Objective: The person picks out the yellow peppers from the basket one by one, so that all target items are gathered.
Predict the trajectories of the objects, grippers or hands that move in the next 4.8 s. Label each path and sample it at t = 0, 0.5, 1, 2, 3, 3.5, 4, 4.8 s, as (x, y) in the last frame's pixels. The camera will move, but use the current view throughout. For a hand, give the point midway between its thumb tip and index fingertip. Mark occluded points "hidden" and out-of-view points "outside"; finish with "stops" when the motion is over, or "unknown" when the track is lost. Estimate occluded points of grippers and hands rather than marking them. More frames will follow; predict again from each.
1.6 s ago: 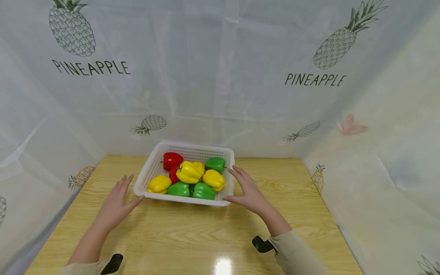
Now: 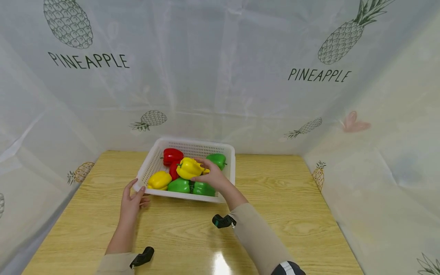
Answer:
yellow bell pepper: (189, 169) (189, 168) (189, 169) (189, 169) (190, 167) (199, 166) (210, 167) (228, 164)
right hand: (192, 169) (191, 168) (187, 168) (187, 168) (190, 165) (200, 163) (209, 163) (231, 162)

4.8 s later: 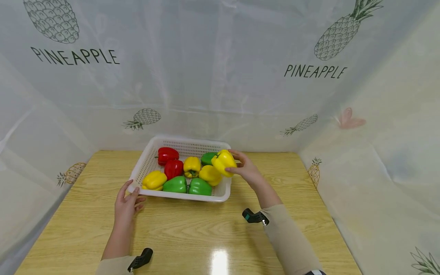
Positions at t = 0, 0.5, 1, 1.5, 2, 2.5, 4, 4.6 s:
yellow bell pepper: (224, 163) (237, 163) (242, 163) (244, 165) (243, 167) (242, 165) stops
right hand: (227, 160) (241, 160) (246, 161) (249, 163) (248, 165) (247, 161) (243, 164) (243, 165)

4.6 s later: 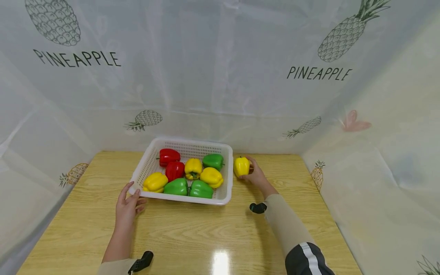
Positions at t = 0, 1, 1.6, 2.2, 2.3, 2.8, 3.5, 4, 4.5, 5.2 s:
right hand: (245, 168) (247, 163) (244, 156) (231, 159) (229, 160) (221, 165) (214, 172) (212, 174) (209, 176) (208, 179)

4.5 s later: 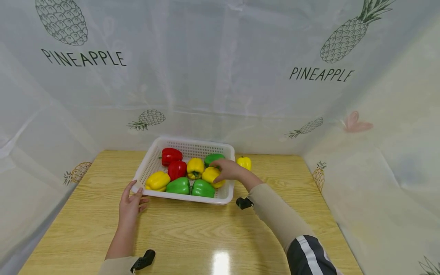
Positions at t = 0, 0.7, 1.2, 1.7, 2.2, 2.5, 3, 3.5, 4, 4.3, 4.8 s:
yellow bell pepper: (213, 177) (213, 177) (212, 177) (213, 177) (214, 178) (214, 177) (215, 177) (216, 175) (218, 174) (220, 174) (228, 174)
right hand: (211, 176) (210, 179) (210, 179) (211, 178) (211, 179) (211, 178) (212, 177) (214, 175) (216, 175) (220, 175) (228, 175)

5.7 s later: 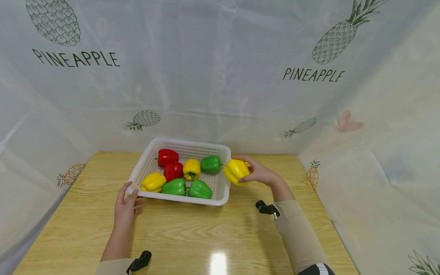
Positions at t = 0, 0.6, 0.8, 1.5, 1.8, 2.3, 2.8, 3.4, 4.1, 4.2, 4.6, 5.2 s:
yellow bell pepper: (237, 172) (248, 172) (251, 170) (257, 167) stops
right hand: (237, 171) (248, 170) (252, 169) (260, 166) (261, 165) (261, 165) (261, 166) (260, 167) (259, 167) (259, 167) (259, 166) (257, 162)

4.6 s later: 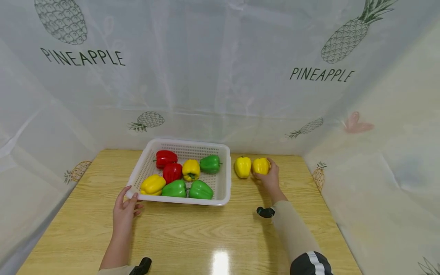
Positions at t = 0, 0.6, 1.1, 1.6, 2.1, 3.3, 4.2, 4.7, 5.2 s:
right hand: (264, 167) (262, 163) (241, 165) (220, 169) (203, 172) (167, 182) (152, 182) (150, 184) (150, 186)

